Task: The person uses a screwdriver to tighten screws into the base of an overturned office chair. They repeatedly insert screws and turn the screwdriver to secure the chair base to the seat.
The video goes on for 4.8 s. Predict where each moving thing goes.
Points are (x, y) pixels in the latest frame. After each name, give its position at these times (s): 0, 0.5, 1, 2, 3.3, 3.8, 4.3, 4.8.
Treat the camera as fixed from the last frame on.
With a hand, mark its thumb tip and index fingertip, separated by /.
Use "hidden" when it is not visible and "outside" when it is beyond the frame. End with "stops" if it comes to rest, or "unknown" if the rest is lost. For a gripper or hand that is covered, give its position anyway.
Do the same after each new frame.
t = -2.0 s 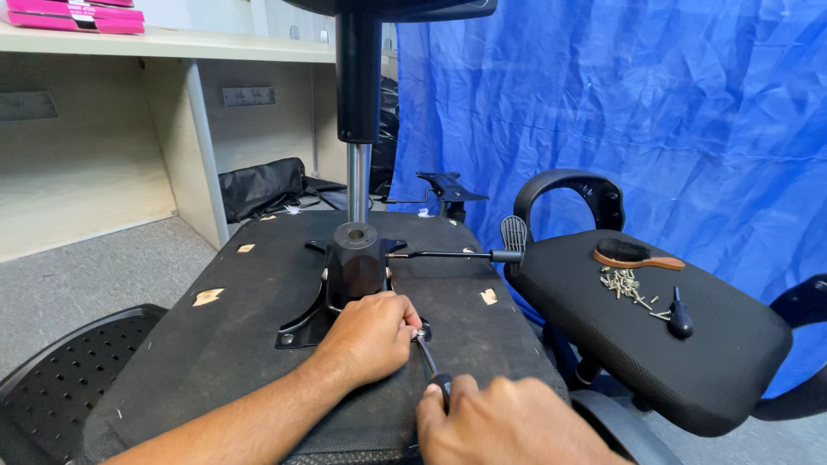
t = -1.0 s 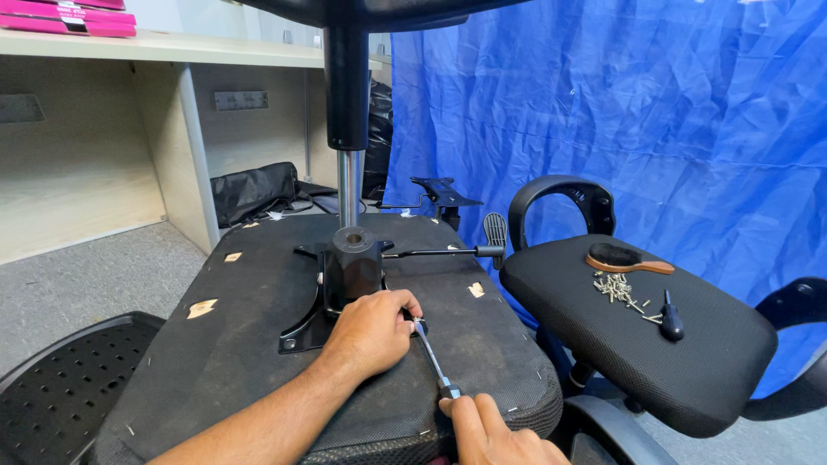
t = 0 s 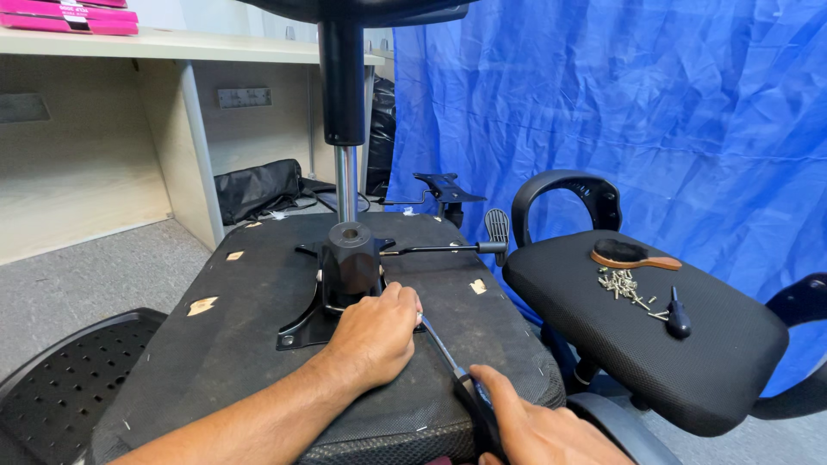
black-handled screwdriver: (468, 386) (489, 322) (452, 333) stops
left hand: (410, 322)/(410, 312) (415, 321)/(407, 314) (410, 323)/(398, 314) (431, 348)/(400, 325) (415, 327)/(404, 328) (426, 341)/(396, 325) (434, 347)/(398, 322) (437, 347)/(399, 323)
right hand: (491, 454)/(482, 365) (508, 359)/(503, 305) (419, 344)/(420, 309) (421, 318)/(422, 305) (422, 316)/(424, 304) (409, 317)/(430, 315) (418, 321)/(433, 315) (414, 323)/(426, 319)

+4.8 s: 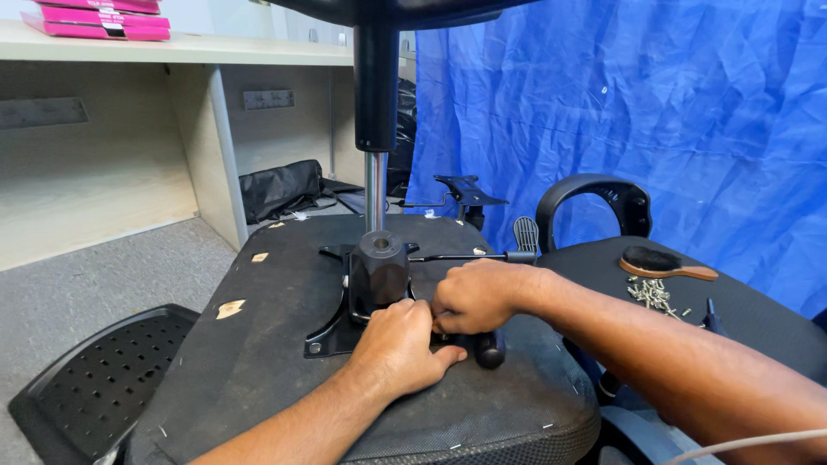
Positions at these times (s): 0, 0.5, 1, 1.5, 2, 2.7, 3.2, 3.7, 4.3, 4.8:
left hand: (464, 357)/(424, 330) (464, 359)/(428, 331) (467, 356)/(438, 311) (466, 356)/(423, 328) (472, 368)/(427, 336) (433, 335)/(429, 317) (434, 342)/(432, 322) (434, 341)/(429, 314) (435, 343)/(426, 314) (463, 367)/(424, 278)

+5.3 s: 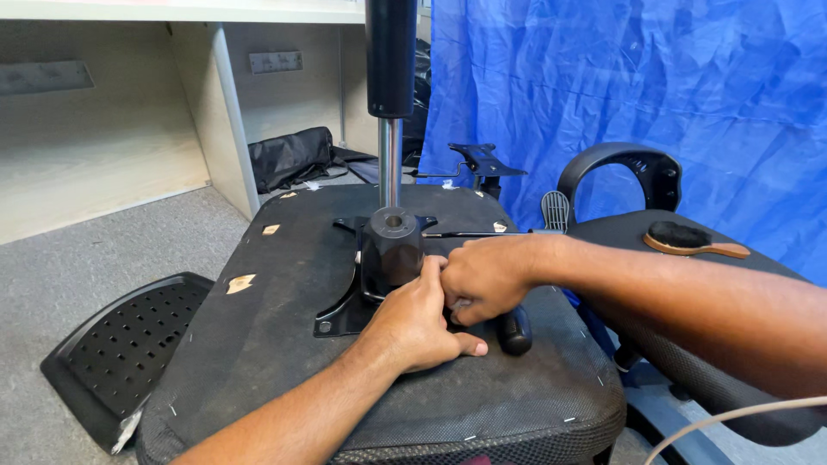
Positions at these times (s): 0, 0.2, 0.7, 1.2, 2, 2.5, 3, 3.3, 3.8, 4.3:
black-handled screwdriver: (510, 323) (510, 323) (510, 323) (510, 323) (501, 313) (499, 321) (546, 207) (517, 202) (499, 204) (483, 210)
left hand: (481, 355)/(441, 267) (482, 355)/(442, 265) (487, 355)/(440, 267) (476, 336)/(441, 267) (469, 315)/(465, 310) (462, 311)/(459, 309) (471, 317)/(459, 315) (470, 319)/(459, 315) (471, 319)/(464, 316) (469, 314)/(459, 311)
right hand: (467, 318)/(480, 306) (460, 323)/(473, 309) (469, 322)/(484, 305) (468, 302)/(480, 279) (511, 339)/(491, 312) (506, 354)/(482, 311) (544, 191)/(562, 126) (522, 156)/(538, 90) (514, 163)/(509, 93) (482, 164)/(474, 114)

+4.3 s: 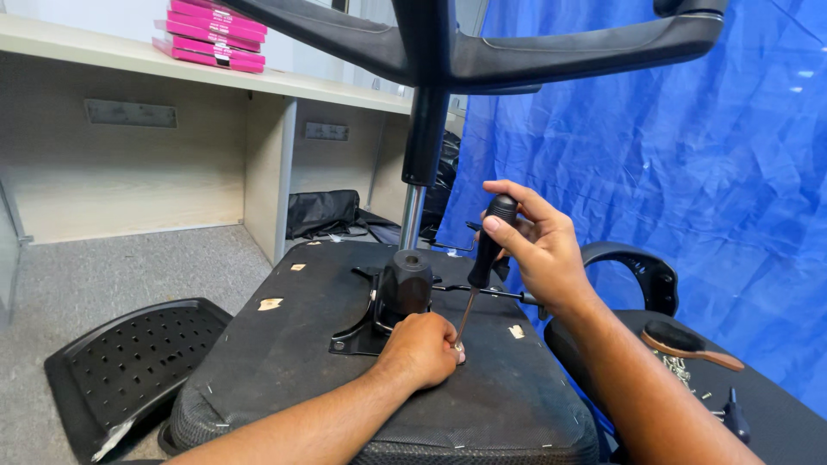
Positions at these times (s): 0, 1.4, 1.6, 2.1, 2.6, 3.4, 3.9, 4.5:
black-handled screwdriver: (485, 261) (498, 259) (518, 246) (517, 344) (485, 333) (460, 309) stops
left hand: (461, 357)/(453, 354) (468, 355)/(447, 355) (463, 346)/(456, 353) (449, 345)/(466, 339) (458, 352)/(456, 348) (428, 293)/(372, 238) (431, 299)/(400, 264) (434, 302)/(405, 267)
right hand: (488, 223)/(486, 186) (492, 225)/(513, 182) (529, 223)/(544, 185) (526, 376)/(530, 352) (487, 352)/(490, 338) (450, 352)/(471, 339) (446, 345)/(467, 339) (453, 344)/(471, 345)

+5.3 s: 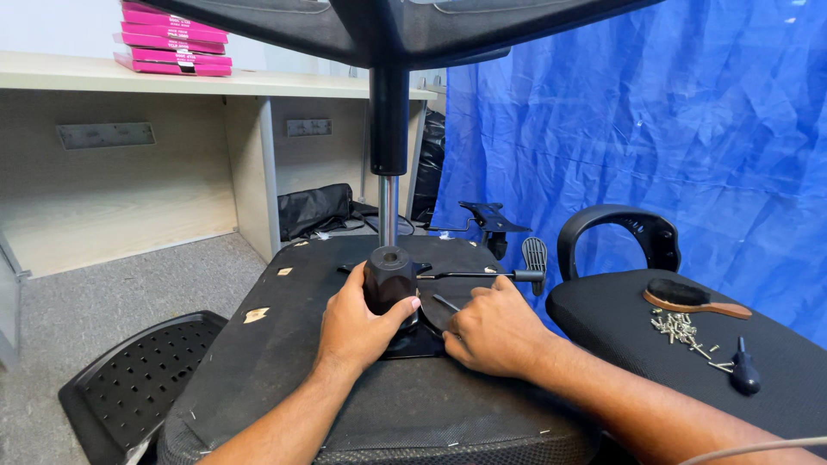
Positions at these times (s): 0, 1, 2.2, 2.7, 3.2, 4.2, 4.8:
right hand: (450, 341)/(472, 339) (453, 353)/(459, 328) (446, 339)/(476, 328) (469, 354)/(468, 343) (463, 358)/(470, 341) (461, 342)/(479, 336) (469, 347)/(455, 339)

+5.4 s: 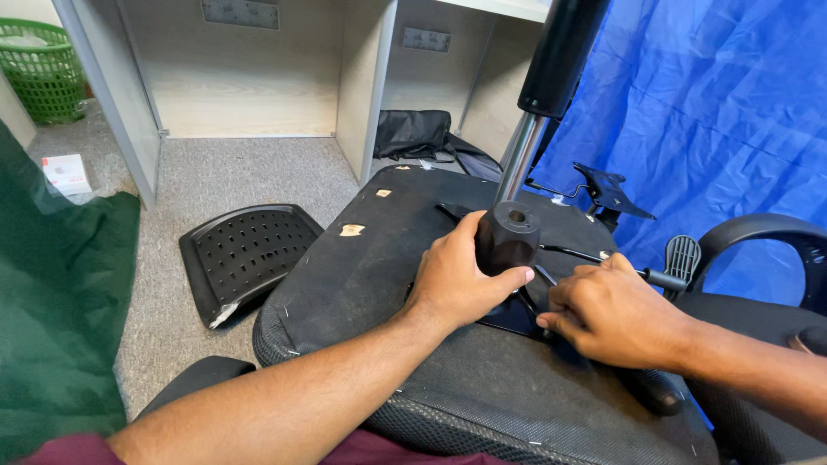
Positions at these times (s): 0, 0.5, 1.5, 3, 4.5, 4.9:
left hand: (526, 273)/(492, 218) (526, 272)/(493, 219) (521, 279)/(494, 231) (517, 278)/(491, 226) (531, 310)/(511, 287) (546, 357)/(545, 319)
right hand: (539, 329)/(555, 315) (565, 331)/(563, 325) (533, 330)/(553, 324) (536, 341)/(552, 332) (538, 339)/(536, 329) (533, 337)/(540, 324)

